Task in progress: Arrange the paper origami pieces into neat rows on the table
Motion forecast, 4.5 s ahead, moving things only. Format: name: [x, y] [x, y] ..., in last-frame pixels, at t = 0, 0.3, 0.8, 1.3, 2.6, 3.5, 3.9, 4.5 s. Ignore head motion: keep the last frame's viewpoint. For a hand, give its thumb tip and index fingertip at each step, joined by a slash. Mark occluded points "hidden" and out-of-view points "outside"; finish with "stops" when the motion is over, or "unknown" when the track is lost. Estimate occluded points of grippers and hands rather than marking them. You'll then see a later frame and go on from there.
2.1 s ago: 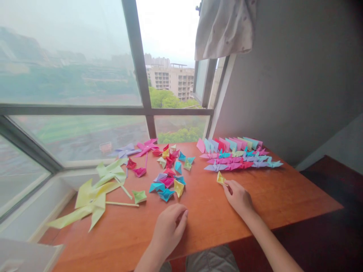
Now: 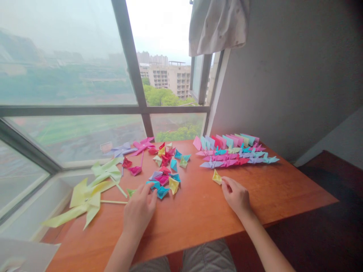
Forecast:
blue paper boat: [162, 192] [161, 193] [168, 200] [186, 213] [228, 175] stops
left hand: [155, 191]/[155, 186] [154, 195]/[155, 195] [158, 201]/[160, 202] [177, 209]/[180, 204] [177, 213]/[180, 210] [179, 212]/[181, 210] [179, 212]/[181, 211] [172, 207]/[175, 205]
right hand: [225, 183]/[221, 180] [224, 183]/[221, 180] [210, 197]/[206, 194] [208, 206]/[203, 208] [234, 181]/[232, 180] stops

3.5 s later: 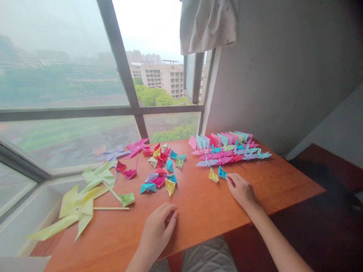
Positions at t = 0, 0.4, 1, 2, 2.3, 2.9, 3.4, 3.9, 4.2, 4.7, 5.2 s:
yellow paper boat: [170, 187] [170, 187] [170, 187] [185, 207] [188, 204] [233, 171] stops
blue paper boat: [148, 187] [148, 187] [148, 187] [148, 187] [148, 187] [148, 187] [148, 187] [148, 187] [148, 187] [148, 187] [155, 190]
left hand: [176, 213]/[179, 212] [176, 213]/[179, 212] [169, 209]/[172, 207] [174, 210]/[181, 210] [172, 207]/[178, 198] [172, 208]/[179, 204] [173, 207]/[179, 204] [174, 208]/[179, 204] [174, 208]/[179, 205] [151, 192]/[152, 183] [151, 191]/[154, 187]
right hand: [228, 179]/[226, 178] [229, 178]/[226, 178] [229, 179]/[227, 176] [193, 206]/[189, 201] [196, 206]/[195, 211] [238, 174]/[236, 173] [238, 176]/[235, 173] [237, 176]/[235, 174] [237, 176]/[235, 173] [240, 177]/[238, 173] [231, 197]/[226, 192]

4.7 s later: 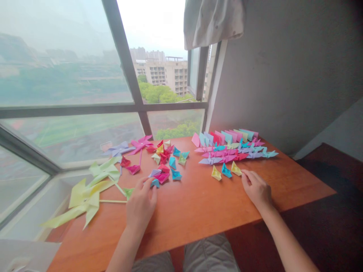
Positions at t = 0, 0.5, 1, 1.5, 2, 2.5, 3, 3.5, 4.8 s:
blue paper boat: [155, 184] [158, 186] [185, 214] [235, 173] [247, 166] stops
magenta paper boat: [163, 178] [163, 178] [163, 178] [163, 178] [163, 178] [163, 178] [163, 178] [163, 178] [175, 210]
left hand: [154, 187]/[155, 179] [154, 186]/[157, 183] [183, 209]/[188, 209] [169, 204]/[173, 199] [173, 207]/[177, 205] [174, 206]/[177, 206] [174, 206]/[177, 207] [171, 204]/[175, 203] [165, 206]/[168, 208]
right hand: [244, 176]/[242, 172] [233, 195]/[229, 190] [191, 217]/[184, 212] [242, 179]/[242, 178] [251, 173]/[252, 170] [251, 173]/[249, 170] [252, 173]/[250, 169] [255, 173]/[253, 169] [206, 214]/[201, 208]

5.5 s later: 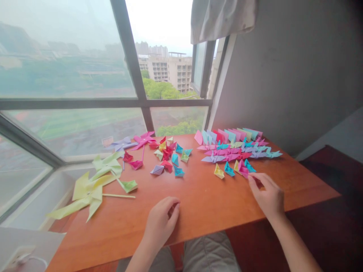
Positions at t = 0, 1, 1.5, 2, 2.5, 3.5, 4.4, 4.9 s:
magenta paper boat: [243, 169] [258, 165] stops
lavender paper boat: [157, 170] [157, 170] [157, 170] [157, 170] [165, 175] [185, 187] [270, 163] [267, 163]
left hand: [177, 207]/[181, 207] [178, 205]/[181, 206] [178, 205]/[181, 206] [157, 172]/[157, 163] [164, 170]/[164, 167] [184, 181]/[187, 180] [183, 191]/[184, 191] [183, 191]/[184, 191]
right hand: [251, 179]/[249, 177] [265, 171]/[263, 168] [267, 171]/[265, 167] [244, 176]/[240, 170] [224, 184]/[219, 179] [193, 198]/[190, 197] [276, 168]/[274, 166] [273, 168]/[271, 166]

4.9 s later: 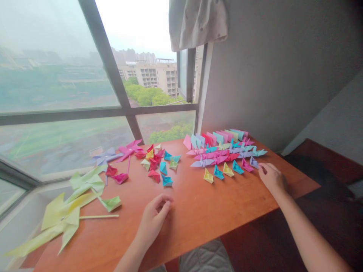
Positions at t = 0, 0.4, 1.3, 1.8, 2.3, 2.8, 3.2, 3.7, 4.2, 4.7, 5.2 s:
green paper boat: [112, 203] [112, 203] [112, 203] [112, 203] [129, 203] [181, 217] [207, 190] [266, 163] stops
left hand: [171, 203]/[173, 203] [171, 203]/[173, 203] [157, 195]/[160, 194] [100, 204]/[102, 200] [119, 202]/[121, 204] [171, 214]/[173, 218] [167, 207]/[168, 212] [166, 207]/[169, 206] [166, 206]/[169, 207] [167, 207]/[169, 208] [162, 193]/[165, 188]
right hand: [260, 168]/[258, 166] [260, 168]/[259, 165] [256, 173]/[254, 168] [210, 203]/[204, 199] [208, 203]/[202, 199] [193, 222]/[186, 214] [220, 197]/[215, 195] [275, 167]/[273, 164] [271, 167]/[269, 164] [270, 167]/[268, 163] [257, 170]/[254, 165]

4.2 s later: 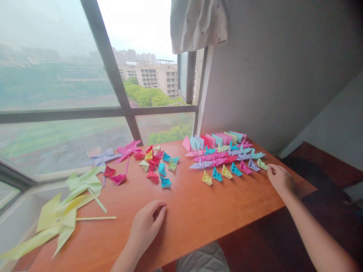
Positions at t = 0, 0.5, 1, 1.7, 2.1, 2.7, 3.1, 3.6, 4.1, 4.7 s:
blue paper boat: [166, 183] [166, 183] [166, 183] [170, 192] [175, 205] [262, 162] [274, 162] [269, 162] stops
left hand: [165, 208]/[167, 209] [165, 209]/[167, 210] [160, 195]/[164, 190] [165, 195]/[170, 194] [171, 207]/[175, 207] [170, 206]/[174, 205] [170, 206]/[174, 207] stops
right hand: [269, 170]/[267, 166] [268, 169]/[266, 166] [255, 172]/[252, 167] [191, 204]/[184, 195] [185, 208]/[178, 203] [272, 171]/[270, 167] [282, 167]/[281, 164] [276, 166]/[274, 164] [280, 167]/[278, 163] [275, 166]/[273, 164]

